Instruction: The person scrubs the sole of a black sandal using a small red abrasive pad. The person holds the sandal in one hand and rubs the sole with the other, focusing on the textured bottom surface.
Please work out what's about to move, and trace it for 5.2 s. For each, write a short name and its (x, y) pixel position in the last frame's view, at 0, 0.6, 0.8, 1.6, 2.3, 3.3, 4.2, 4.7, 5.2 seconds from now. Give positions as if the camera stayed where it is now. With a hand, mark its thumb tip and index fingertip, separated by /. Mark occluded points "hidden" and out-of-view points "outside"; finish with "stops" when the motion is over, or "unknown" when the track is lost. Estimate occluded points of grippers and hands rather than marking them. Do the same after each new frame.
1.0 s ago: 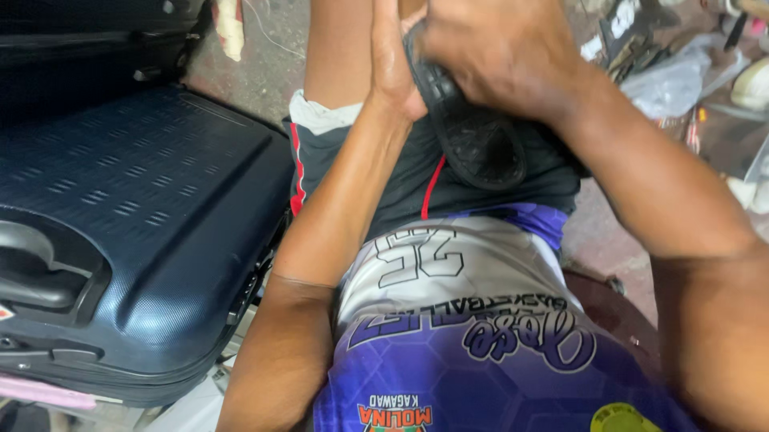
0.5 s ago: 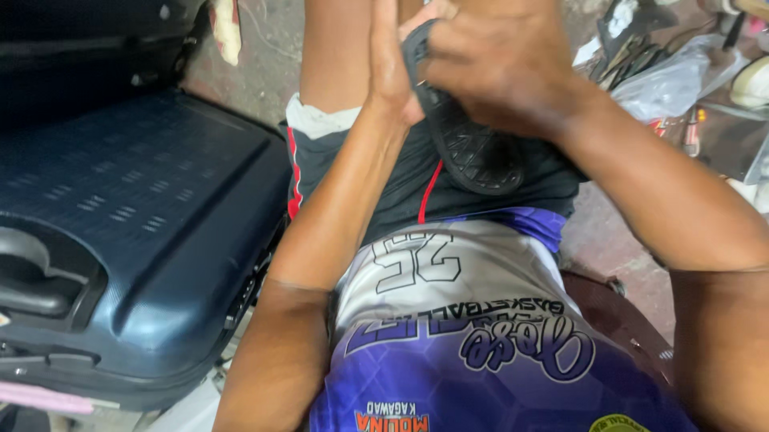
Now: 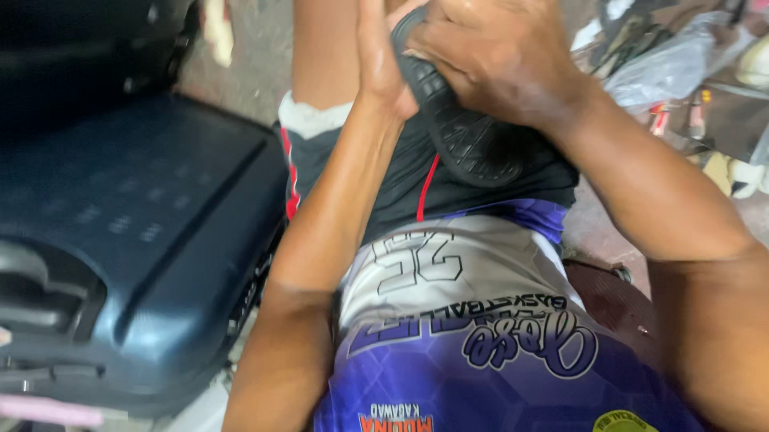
black sandal: (454, 102) (441, 62) (408, 28) (422, 40) hidden (447, 71) (431, 65) (438, 43) (436, 48)
small red abrasive pad: hidden (424, 71) (405, 26) (409, 53) (410, 42) hidden (421, 28) (431, 50) hidden
left hand: outside outside/(429, 8) outside outside unknown
right hand: (437, 54)/(426, 54) (429, 70)/(437, 71) (412, 37)/(416, 37) (423, 63)/(429, 59) (421, 53)/(430, 56) (437, 1)/(435, 8) (442, 26)/(453, 37) (427, 52)/(436, 45) (455, 9)/(450, 13)

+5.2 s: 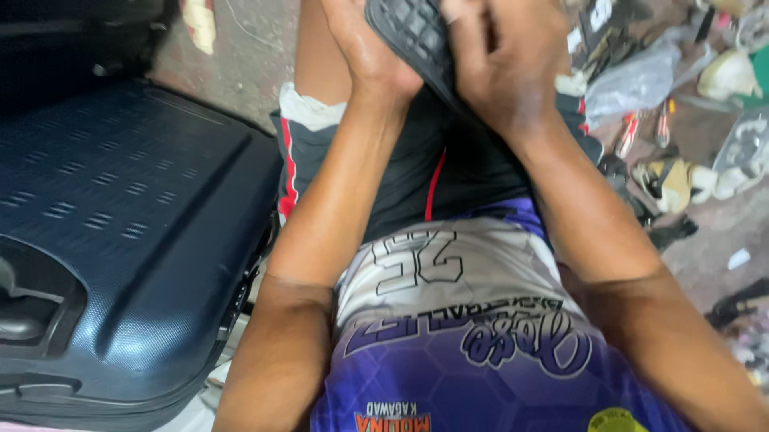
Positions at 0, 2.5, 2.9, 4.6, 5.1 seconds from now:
black sandal: (439, 54) (450, 59) (457, 40) (399, 10) hidden
small red abrasive pad: hidden hidden (555, 25) outside (526, 29)

